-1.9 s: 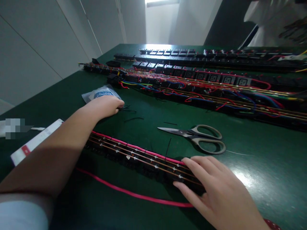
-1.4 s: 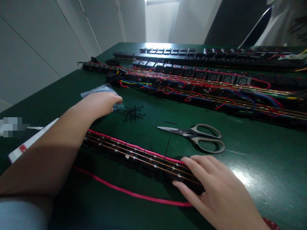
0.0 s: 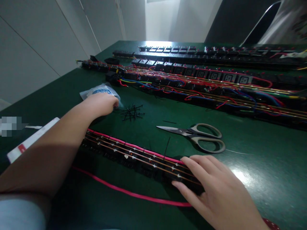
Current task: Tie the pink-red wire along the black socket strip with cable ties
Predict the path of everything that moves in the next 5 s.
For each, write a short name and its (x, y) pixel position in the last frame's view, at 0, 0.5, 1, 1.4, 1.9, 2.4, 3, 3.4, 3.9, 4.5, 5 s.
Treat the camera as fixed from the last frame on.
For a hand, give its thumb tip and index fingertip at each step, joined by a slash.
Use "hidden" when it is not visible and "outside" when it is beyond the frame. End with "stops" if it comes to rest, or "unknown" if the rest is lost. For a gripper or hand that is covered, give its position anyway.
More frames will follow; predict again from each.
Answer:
bunch of black cable ties: (132, 113) (134, 112) (135, 112) (137, 112) (137, 124) (142, 127) (136, 128) stops
single black cable tie: hidden hidden hidden hidden hidden hidden (142, 126) (148, 128) (187, 163) (194, 165) hidden
black socket strip with copper rails: (130, 157) (130, 157) (130, 157) (130, 157) (130, 157) (130, 157) (130, 157) (130, 157) (130, 157) (130, 157) (121, 150)
pink-red wire: (151, 152) (151, 152) (151, 152) (151, 152) (151, 152) (151, 152) (151, 152) (151, 152) (151, 152) (151, 152) (190, 165)
left hand: (112, 107)/(118, 108) (123, 106)/(128, 102) (123, 111)/(130, 107) (130, 121)/(136, 102) (132, 122)/(139, 121) (137, 127)/(138, 125) (138, 125)/(137, 127) (152, 125)/(148, 122) (185, 161)/(173, 158) (181, 163)/(171, 162) (184, 185)/(185, 163)
right hand: (179, 176)/(182, 162) (177, 177)/(181, 162) (178, 178)/(180, 162) (178, 178)/(181, 162) (178, 178)/(181, 163) (177, 178)/(181, 163) (177, 178)/(180, 163) (177, 179)/(181, 164) (196, 167)/(192, 167) (205, 169)/(202, 167) unknown

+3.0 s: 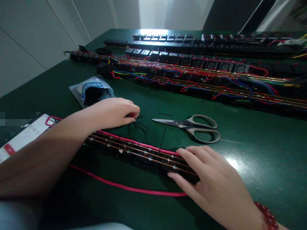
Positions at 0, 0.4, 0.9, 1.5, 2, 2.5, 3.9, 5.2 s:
single black cable tie: (137, 119) (142, 121) (183, 154) (190, 156) hidden hidden hidden (180, 164)
black socket strip with copper rails: (125, 151) (125, 151) (125, 151) (125, 151) (115, 145) stops
pink-red wire: (147, 146) (147, 146) (147, 146) (147, 146) (186, 156) (187, 155) (187, 158) (180, 157)
left hand: (133, 118)/(132, 120) (147, 117)/(142, 114) (181, 152)/(168, 150) (177, 154)/(167, 154) (180, 176)/(182, 154) (173, 170)/(182, 155) (171, 167)/(184, 156) (173, 169)/(179, 157)
right hand: (173, 169)/(177, 154) (173, 170)/(177, 156) (192, 158)/(188, 158) (201, 159)/(198, 157) unknown

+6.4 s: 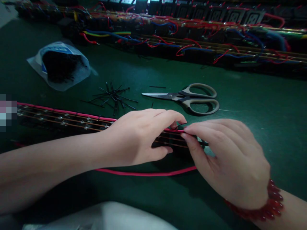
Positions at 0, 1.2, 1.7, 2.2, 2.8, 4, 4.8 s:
single black cable tie: (181, 127) (183, 127) (183, 127) (182, 127) (182, 128) (180, 129) (177, 132)
left hand: (166, 143)/(181, 123) (168, 145)/(180, 125) (168, 145)/(180, 125) (167, 143)/(180, 125) (168, 144)/(181, 125) (168, 143)/(175, 131) (167, 143)/(175, 126)
right hand: (187, 134)/(184, 135) (188, 129)/(186, 130) (189, 129)/(186, 130) (188, 130)/(186, 130) (185, 130)/(184, 130) (183, 135)/(181, 133) (180, 139)/(180, 136)

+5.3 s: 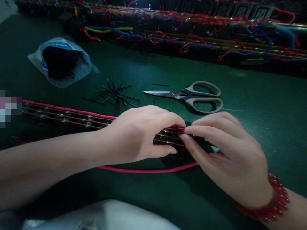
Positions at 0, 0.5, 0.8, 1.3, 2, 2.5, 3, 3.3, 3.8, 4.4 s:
left hand: (172, 145)/(181, 126) (172, 136)/(191, 112) (165, 134)/(191, 108) (161, 138)/(192, 114) (164, 133)/(180, 130) (165, 133)/(180, 132) (166, 133)/(180, 132) (165, 134)/(180, 132) (166, 134)/(180, 131) (167, 137)/(186, 123)
right hand: (184, 133)/(184, 133) (188, 134)/(187, 135) (183, 137)/(179, 140) (184, 136)/(184, 143) (184, 135)/(183, 139) (184, 133)/(184, 133) (185, 133)/(186, 133) (184, 133)/(185, 133) (184, 133)/(185, 130) (185, 133)/(181, 124)

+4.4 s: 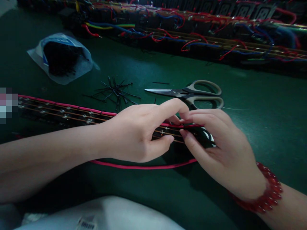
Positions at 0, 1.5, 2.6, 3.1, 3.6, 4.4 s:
single black cable tie: (183, 126) (182, 125) (185, 130) (185, 130) (180, 134) (180, 129)
pink-red wire: (177, 127) (177, 126) (176, 126) (175, 126) (175, 126) (184, 126)
left hand: (168, 134)/(187, 120) (170, 131)/(175, 129) (169, 132)/(176, 128) (170, 130)/(177, 127) (177, 130)/(173, 129) (172, 135)/(177, 129)
right hand: (185, 131)/(182, 122) (186, 131)/(182, 127) (184, 130)/(181, 124) (183, 130)/(182, 124) (179, 132)/(180, 127) (173, 142)/(185, 131)

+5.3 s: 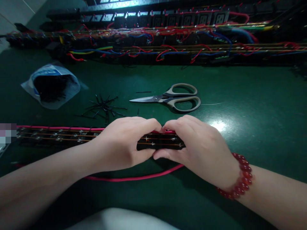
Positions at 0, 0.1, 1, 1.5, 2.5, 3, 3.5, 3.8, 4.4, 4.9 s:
single black cable tie: (162, 130) (162, 131) (159, 129) (158, 129) (156, 135) (160, 136) (158, 136) hidden hidden hidden
pink-red wire: (166, 132) (166, 132) (162, 131) (166, 131) (155, 131) (156, 131) (156, 130) (102, 129) stops
left hand: (154, 148)/(159, 135) (155, 148)/(158, 135) (159, 147)/(164, 136) (159, 147)/(162, 135) (151, 133)/(159, 132) (155, 138)/(161, 132) (155, 142)/(160, 131) (155, 145)/(162, 145) (156, 141)/(157, 142) (152, 146)/(158, 145)
right hand: (153, 150)/(165, 134) (152, 151)/(164, 133) (154, 148)/(164, 134) (153, 152)/(165, 132) (159, 142)/(157, 132) (160, 144)/(160, 138) (160, 143)/(159, 139) (162, 143)/(159, 138) (159, 142)/(158, 138) (159, 143)/(160, 140)

